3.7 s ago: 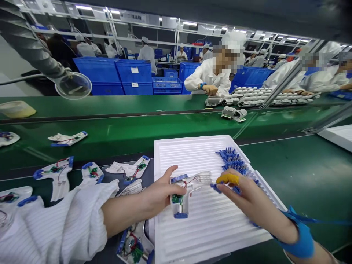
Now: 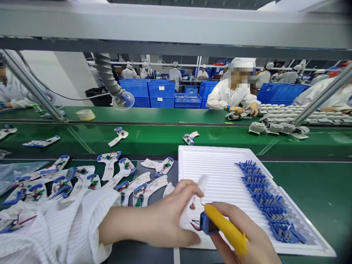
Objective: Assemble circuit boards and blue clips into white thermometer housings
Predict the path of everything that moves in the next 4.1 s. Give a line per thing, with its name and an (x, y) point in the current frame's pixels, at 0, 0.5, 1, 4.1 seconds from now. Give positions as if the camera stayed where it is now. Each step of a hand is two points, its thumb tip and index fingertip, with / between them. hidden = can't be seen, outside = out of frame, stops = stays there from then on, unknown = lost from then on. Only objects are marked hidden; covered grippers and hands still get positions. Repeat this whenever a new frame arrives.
white thermometer housing: (197, 211) (204, 213) (201, 210) (160, 130)
left hand: (198, 247)/(203, 203) outside/(217, 209) (209, 251)/(214, 203) (55, 205)/(61, 203)
right hand: (210, 229)/(203, 210) (216, 220)/(217, 214) (213, 217)/(209, 210) (158, 133)/(161, 131)

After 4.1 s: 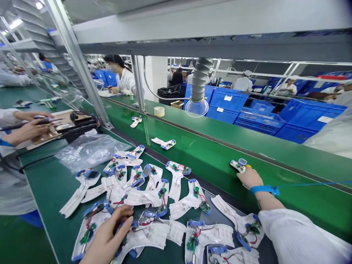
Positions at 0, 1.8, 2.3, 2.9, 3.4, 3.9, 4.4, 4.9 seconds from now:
white thermometer housing: (144, 236) outside outside outside outside outside outside outside

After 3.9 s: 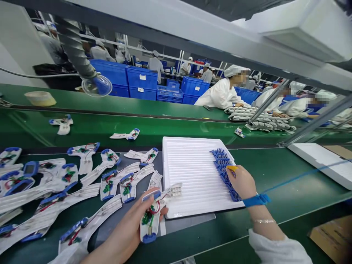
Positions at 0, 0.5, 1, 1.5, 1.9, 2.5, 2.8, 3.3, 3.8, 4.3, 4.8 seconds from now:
white thermometer housing: (154, 211) (161, 204) (160, 209) (156, 213) (153, 206) (143, 172) (129, 110) (148, 133) stops
white thermometer housing: (88, 226) (88, 226) (88, 226) (88, 226) (88, 226) hidden hidden hidden hidden (88, 225) (114, 197)
white thermometer housing: (62, 125) (62, 125) (62, 125) (62, 125) (62, 125) (62, 125) (62, 125) (126, 112) (178, 150) (173, 154) (173, 154)
white thermometer housing: (126, 135) (126, 135) (126, 135) (126, 135) (126, 135) (126, 135) (159, 132) (169, 122) (194, 153) (190, 155) (190, 155)
blue clip with spring: hidden (216, 168) (174, 217) (169, 221) (165, 211) (152, 177) hidden hidden hidden hidden hidden
left hand: (152, 192)/(153, 189) (159, 205)/(156, 188) (170, 216)/(162, 188) (165, 221)/(159, 190) (158, 212)/(152, 189) (152, 175)/(145, 162) (141, 120)/(139, 120) (133, 121)/(131, 119) (182, 158)/(180, 153) (82, 226)/(69, 217) (111, 207)/(113, 187)
right hand: (227, 168)/(226, 169) (212, 168)/(213, 169) (172, 207)/(169, 211) (167, 210)/(165, 214) (168, 214)/(166, 201) (168, 197)/(171, 195) (164, 135)/(163, 133) (168, 130)/(167, 127) (199, 163)/(192, 156) unknown

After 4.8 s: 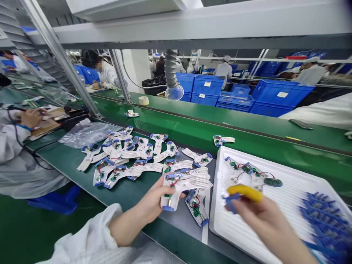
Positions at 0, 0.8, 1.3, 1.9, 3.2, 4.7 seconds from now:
white thermometer housing: (180, 183) (199, 197) (201, 202) (205, 135) (259, 146) (259, 146)
white thermometer housing: (197, 207) (197, 207) (197, 207) (197, 207) (195, 195) (202, 199)
blue clip with spring: (231, 202) (211, 203) (210, 207) hidden hidden hidden
blue clip with spring: hidden hidden hidden hidden (241, 238) (212, 207)
left hand: (176, 190)/(176, 175) (209, 204)/(199, 179) (211, 212)/(202, 187) (209, 131)/(206, 131) (190, 205)/(191, 198) (208, 202)/(207, 190)
right hand: (236, 199)/(231, 194) (213, 211)/(213, 200) (215, 219)/(220, 226) (309, 231)/(314, 224) (248, 229)/(247, 229) (216, 211)/(214, 209)

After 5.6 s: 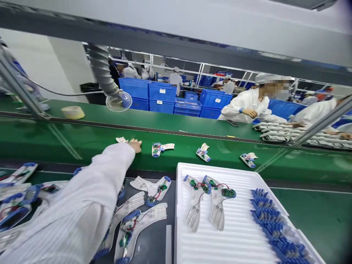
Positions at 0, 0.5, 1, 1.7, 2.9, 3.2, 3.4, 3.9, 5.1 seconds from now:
white thermometer housing: (137, 227) (137, 227) (137, 227) (116, 222) outside outside outside outside hidden
white thermometer housing: (125, 142) (118, 191) outside stops
blue clip with spring: hidden hidden hidden (256, 215) outside outside outside outside outside
left hand: (151, 143)/(150, 140) (121, 165)/(119, 170) (135, 235)/(127, 204) (119, 237)/(114, 226) outside/(164, 263) outside/(157, 250) outside/(157, 252) outside/(141, 257) outside

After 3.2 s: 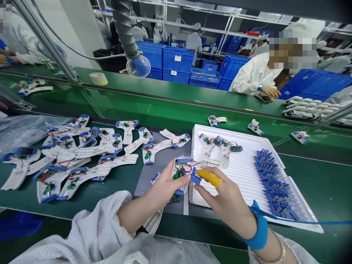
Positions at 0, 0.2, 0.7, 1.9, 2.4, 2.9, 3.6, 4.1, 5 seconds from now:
white thermometer housing: (185, 170) (184, 171) (185, 172) (186, 170) (179, 165) (160, 142) (197, 102) stops
white thermometer housing: (153, 150) (153, 150) (153, 150) (153, 150) (153, 150) (153, 150) (156, 149) (144, 144) (169, 170)
blue clip with spring: (195, 178) (194, 181) (194, 189) (197, 177) (188, 169) (171, 152) hidden hidden hidden
blue clip with spring: hidden hidden hidden hidden hidden hidden hidden (262, 156) (181, 180)
left hand: (192, 173)/(188, 161) (191, 174)/(188, 161) (185, 183)/(180, 159) (193, 179)/(187, 161) (190, 171)/(181, 157) (166, 149)/(162, 143) (153, 150)/(146, 138) (146, 149)/(137, 137) (177, 178)/(169, 145)
right hand: (199, 184)/(197, 174) (200, 187)/(195, 181) (207, 190)/(206, 188) (201, 182)/(201, 173) (200, 179)/(201, 185) (187, 134)/(190, 143) (250, 141)/(253, 141) (259, 155)/(262, 155) (183, 169)/(180, 175)

